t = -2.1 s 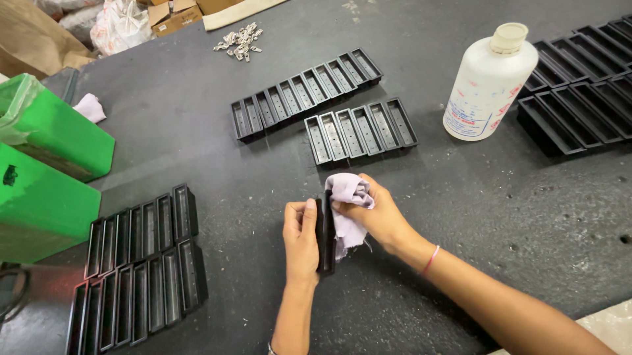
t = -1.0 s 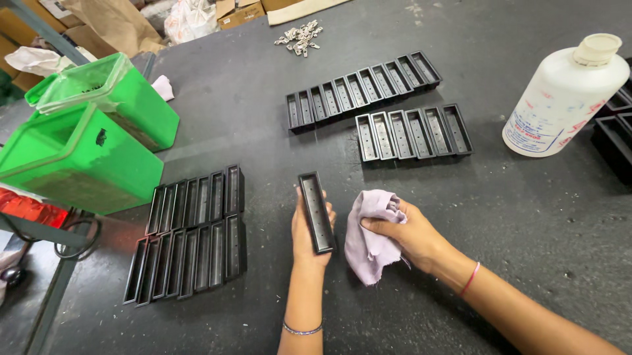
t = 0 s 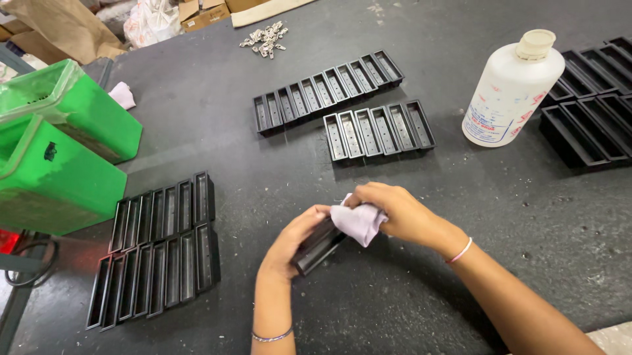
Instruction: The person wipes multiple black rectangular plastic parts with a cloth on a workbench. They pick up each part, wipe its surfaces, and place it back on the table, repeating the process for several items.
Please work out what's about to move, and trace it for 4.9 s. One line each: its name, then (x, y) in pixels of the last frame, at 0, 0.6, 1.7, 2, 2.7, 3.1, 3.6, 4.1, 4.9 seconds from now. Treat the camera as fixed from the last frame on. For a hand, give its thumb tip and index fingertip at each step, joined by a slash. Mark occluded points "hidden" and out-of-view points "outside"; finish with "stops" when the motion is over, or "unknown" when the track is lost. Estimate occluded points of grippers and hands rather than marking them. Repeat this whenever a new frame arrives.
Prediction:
black rectangular plastic tray: (321, 245) (313, 198) (337, 219) (351, 217) (316, 205) (290, 201) (287, 198) (313, 212) (307, 212)
light purple cloth: (358, 221) (359, 204) (361, 216) (382, 193) (347, 245) (352, 242) (370, 208) (367, 198) (330, 261)
left hand: (320, 212)/(336, 214) (292, 197)/(317, 199) (323, 200)/(331, 197) (340, 202)/(353, 203) (295, 197)/(318, 201) (270, 194)/(297, 181) (271, 190)/(295, 174) (292, 188)/(326, 180) (286, 189)/(305, 170)
right hand: (366, 221)/(351, 206) (358, 196)/(350, 185) (348, 210)/(353, 192) (369, 187)/(371, 172) (334, 240)/(328, 220) (341, 242)/(336, 224) (362, 203)/(361, 190) (364, 193)/(363, 173) (342, 264)/(314, 245)

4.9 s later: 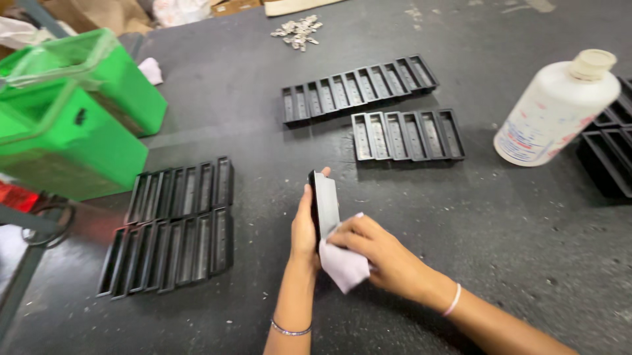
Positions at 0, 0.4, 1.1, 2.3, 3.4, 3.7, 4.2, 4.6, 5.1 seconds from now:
black rectangular plastic tray: (325, 209) (310, 205) (319, 212) (329, 234) (339, 231) (337, 229) (317, 206) (323, 205) (325, 206)
light purple cloth: (345, 260) (354, 255) (378, 208) (379, 225) (381, 226) (383, 224) (390, 199) (394, 202) (395, 203)
left hand: (307, 183)/(327, 166) (288, 181)/(309, 164) (305, 184)/(329, 176) (333, 204)/(353, 200) (338, 199)/(361, 192) (336, 198)/(360, 192) (308, 184)/(331, 182) (311, 192)/(324, 176) (314, 193)/(327, 186)
right hand: (356, 264)/(331, 242) (368, 257)/(341, 241) (392, 193)/(375, 184) (386, 201)/(375, 194) (373, 224)/(372, 185) (380, 223)/(369, 198) (392, 188)/(396, 181) (394, 190)/(391, 172) (396, 188)/(391, 176)

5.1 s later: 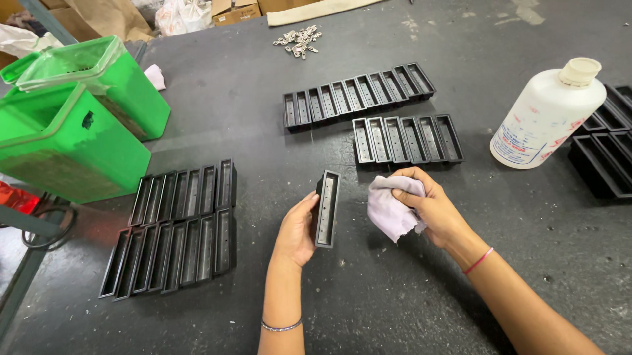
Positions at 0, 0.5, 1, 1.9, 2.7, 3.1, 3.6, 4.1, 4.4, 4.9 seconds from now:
black rectangular plastic tray: (326, 209) (323, 202) (332, 185) (360, 200) (340, 193) (319, 188) (327, 177) (340, 140) stops
light purple cloth: (394, 206) (389, 213) (372, 220) (397, 198) (359, 208) (368, 221) (420, 171) (417, 166) (391, 181) (385, 208)
left hand: (315, 196)/(327, 190) (308, 194)/(317, 182) (323, 199)/(310, 177) (336, 199)/(354, 185) (325, 197)/(339, 180) (302, 192)/(310, 175) (322, 173)/(316, 161) (334, 128)/(318, 122) (360, 162)/(353, 154) (363, 194)/(363, 190)
right hand: (395, 191)/(390, 180) (388, 201)/(384, 190) (370, 209)/(370, 189) (405, 177)/(397, 165) (355, 238)/(344, 214) (369, 223)/(357, 205) (424, 158)/(424, 140) (426, 153)/(428, 136) (406, 161)/(396, 152) (397, 179)/(389, 171)

